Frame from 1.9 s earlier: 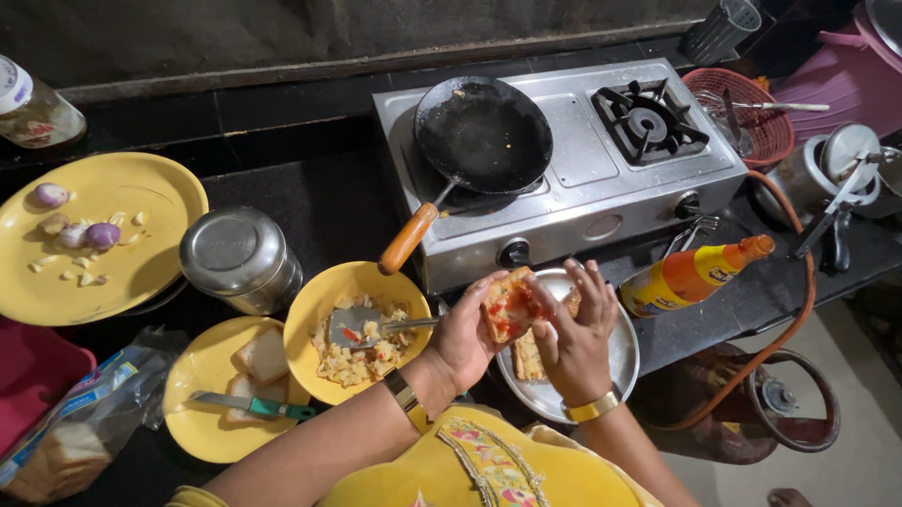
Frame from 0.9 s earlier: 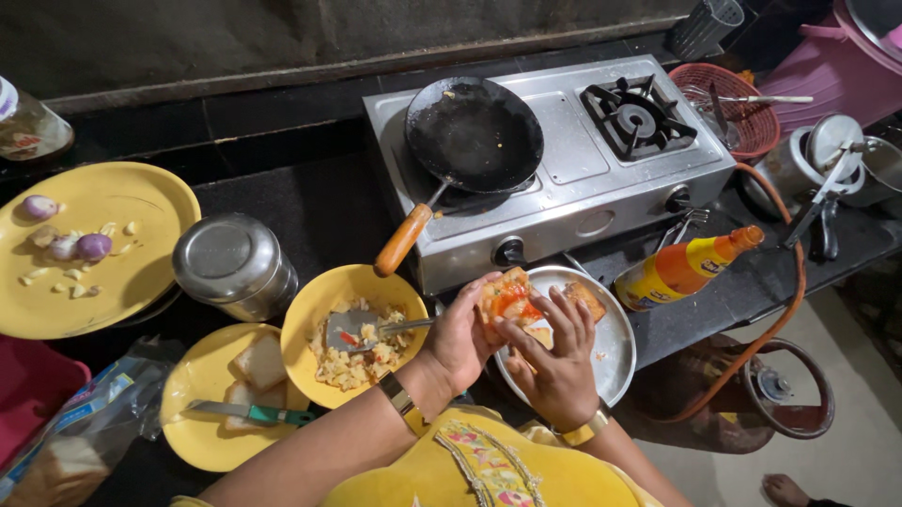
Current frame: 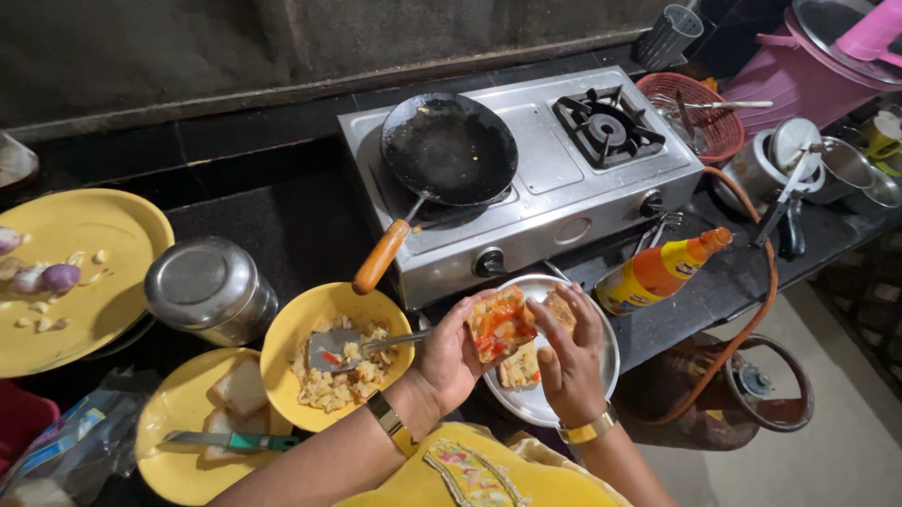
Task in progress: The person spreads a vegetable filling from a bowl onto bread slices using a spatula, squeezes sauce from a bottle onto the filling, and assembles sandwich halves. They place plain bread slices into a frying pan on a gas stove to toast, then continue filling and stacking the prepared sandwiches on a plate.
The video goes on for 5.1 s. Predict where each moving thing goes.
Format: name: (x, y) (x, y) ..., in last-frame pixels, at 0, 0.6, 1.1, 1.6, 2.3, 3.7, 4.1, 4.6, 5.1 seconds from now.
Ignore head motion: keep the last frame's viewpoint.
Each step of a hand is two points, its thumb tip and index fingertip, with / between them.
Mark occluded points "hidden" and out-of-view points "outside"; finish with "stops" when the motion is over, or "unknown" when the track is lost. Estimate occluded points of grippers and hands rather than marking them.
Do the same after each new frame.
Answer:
bread slice with filling and sauce: (500, 324) (501, 327) (493, 316) (493, 315) (481, 317) (110, 419) (125, 398) (108, 375) (255, 335)
plain white bread slice: (242, 387) (242, 387) (242, 387) (242, 387) (242, 387) (227, 389) (216, 388) (198, 386) (249, 353)
left hand: (466, 301)/(495, 294) (466, 302)/(496, 296) (454, 297)/(483, 287) (452, 298)/(481, 287) (441, 299)/(469, 288) (37, 457)/(78, 403) (54, 428)/(95, 386) (21, 413)/(76, 352) (195, 354)/(238, 307)
right hand: (540, 348)/(529, 307) (569, 335)/(544, 288) (531, 384)/(505, 338) (519, 379)/(500, 342) (532, 371)/(523, 353) (263, 385)/(240, 376) (248, 386)/(245, 366) (239, 366)/(215, 335) (279, 336)/(264, 326)

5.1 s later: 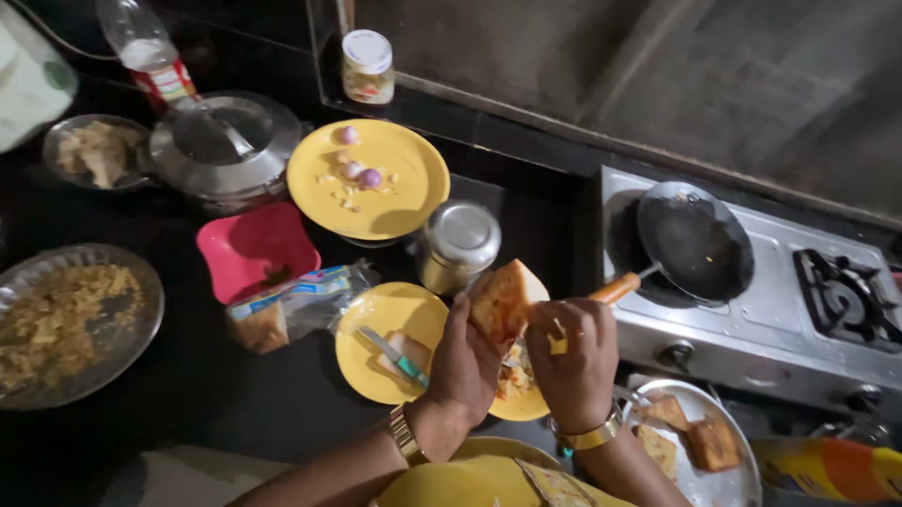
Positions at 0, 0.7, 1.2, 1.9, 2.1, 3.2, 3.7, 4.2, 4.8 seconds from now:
bread slice with filling and sauce: (502, 307) (500, 318) (488, 318) (537, 327) (569, 335) (758, 460) (724, 448) (746, 414) (746, 414)
plain white bread slice: (544, 323) (513, 305) (502, 311) (538, 320) (570, 323) (758, 451) (725, 442) (748, 411) (748, 411)
left hand: (460, 296)/(497, 280) (475, 297)/(520, 282) (475, 292)/(522, 282) (474, 313)/(513, 308) (499, 326)/(515, 316) (610, 424)/(598, 408) (564, 375)/(552, 342) (417, 238)/(410, 229) (405, 226)/(416, 229)
right hand: (537, 321)/(547, 308) (511, 366)/(507, 304) (510, 363)/(510, 296) (517, 383)/(511, 323) (544, 392)/(530, 346) (732, 461)/(759, 467) (711, 449)/(751, 446) (538, 279)/(530, 274) (491, 196)/(487, 215)

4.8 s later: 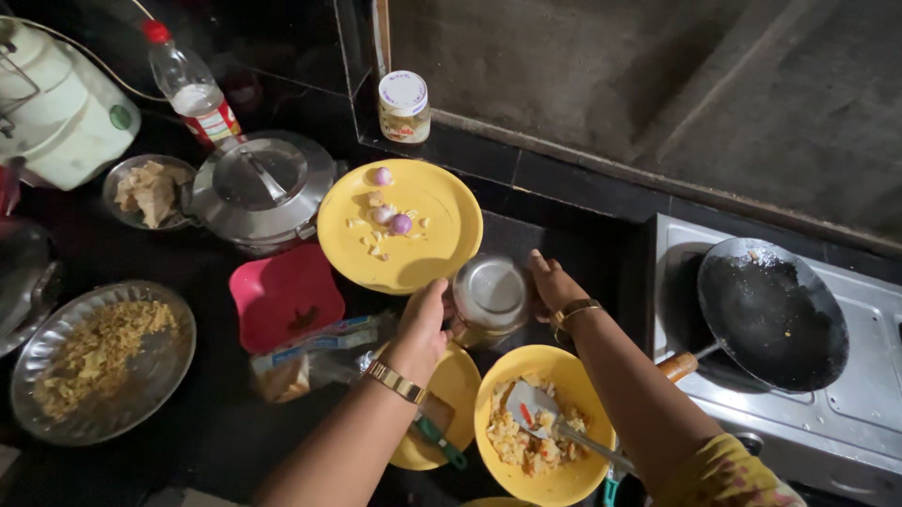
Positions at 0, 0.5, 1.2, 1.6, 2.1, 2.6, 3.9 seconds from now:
round steel canister lid: (492, 292) (508, 285) (410, 280) (388, 294) (393, 309) (425, 320) (737, 327)
steel spoon with black handle: hidden hidden hidden hidden (530, 288) (556, 275) (861, 343)
left hand: (442, 279)/(454, 282) (458, 264)/(463, 272) (362, 288)/(366, 293) (337, 304)/(347, 308) (347, 320)/(354, 325) (417, 360)/(419, 356) (698, 374)/(713, 374)
right hand: (536, 250)/(531, 268) (551, 239)/(547, 258) (510, 283)/(500, 273) (519, 286)/(512, 274) (593, 273)/(586, 265) (625, 263)/(620, 254) outside

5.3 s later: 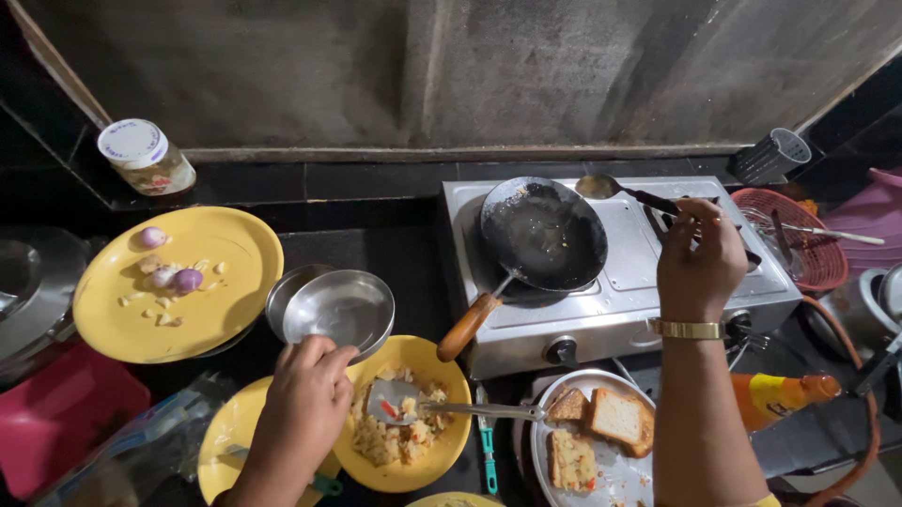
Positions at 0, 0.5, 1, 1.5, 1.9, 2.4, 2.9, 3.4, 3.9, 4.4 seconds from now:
bread slice with filling and sauce: (616, 421) (616, 421) (616, 421) (616, 421) (616, 421) (616, 421) (621, 409) (622, 386) (586, 231) (558, 227)
plain white bread slice: (617, 414) (617, 414) (617, 414) (617, 414) (617, 414) (617, 414) (629, 408) (619, 383) (583, 231) (558, 222)
round steel canister lid: (338, 314) (302, 321) (263, 311) (269, 313) (317, 295) stops
steel spoon with black handle: (641, 197) (604, 220) (342, 277) (348, 281) hidden hidden hidden hidden hidden hidden
left hand: (343, 379)/(350, 350) (309, 379)/(310, 349) (259, 364)/(256, 337) (280, 363)/(289, 340) (320, 342)/(337, 331) (377, 361)/(382, 326) (474, 429)/(489, 394) (465, 430)/(475, 405) (543, 304)/(543, 285) (532, 246)/(531, 228)
right hand: (690, 217)/(685, 208) (660, 217)/(660, 212) (360, 260)/(358, 254) (353, 283)/(354, 253) (481, 378)/(471, 350) (640, 444)/(642, 433) (624, 432)/(627, 376) (624, 387)/(624, 363) (589, 241)/(598, 218) (562, 245)/(571, 225)

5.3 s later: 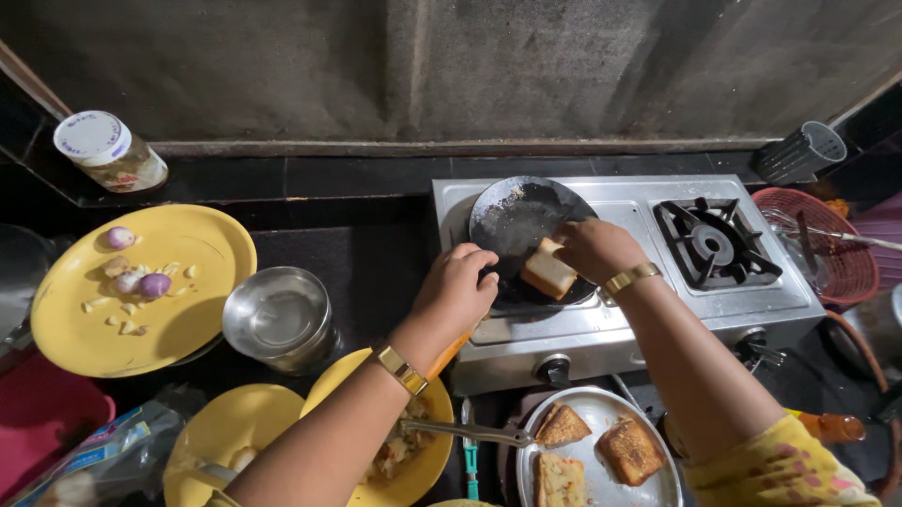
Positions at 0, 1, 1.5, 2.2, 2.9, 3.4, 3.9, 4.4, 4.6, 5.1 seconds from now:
left hand: (494, 275)/(492, 260) (492, 295)/(490, 277) (491, 319)/(492, 297) (495, 355)/(494, 328) (559, 443)/(570, 415) (525, 439)/(529, 413) (472, 420)/(473, 400) (390, 428)/(384, 406) (368, 440)/(359, 422) (247, 439)/(230, 421)
right hand: (554, 256)/(555, 240) (558, 273)/(538, 256) (571, 266)/(551, 257) (616, 379)/(601, 353) (623, 503)/(617, 473) (620, 496)/(614, 471) (575, 464)/(568, 441) (463, 423)/(453, 407) (404, 428)/(392, 415) (273, 402)/(263, 388)

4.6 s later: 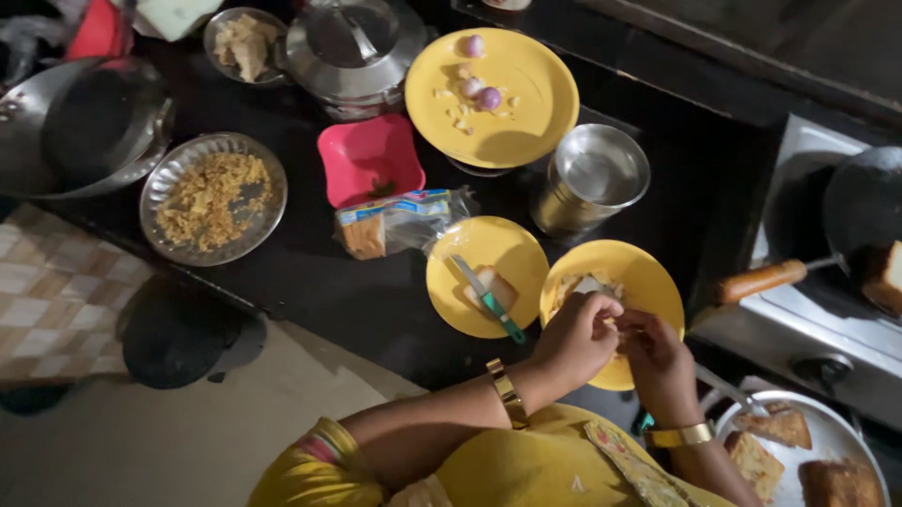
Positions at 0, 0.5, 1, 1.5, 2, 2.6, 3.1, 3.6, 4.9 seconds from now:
plastic bread bag: (400, 224) (400, 224) (400, 224) (416, 229) (466, 223) (530, 242) (517, 242) (466, 217) (457, 243)
plain white bread slice: hidden hidden hidden hidden hidden hidden hidden (564, 242) (528, 281)
left hand: (611, 327)/(611, 308) (511, 265)/(506, 244) (396, 216)/(379, 194) (373, 235)/(366, 239) (407, 211)/(408, 214) (488, 200)/(481, 196) (457, 205)/(459, 206) (394, 210)/(400, 206) (406, 212)/(411, 209)
right hand: (628, 339)/(624, 321) (527, 251)/(523, 236) (478, 228)/(480, 203) (487, 234)/(491, 226) (527, 246)/(523, 236) (553, 286)/(541, 251) (535, 273)/(544, 252) (565, 260)/(574, 241) (534, 272)/(532, 264)

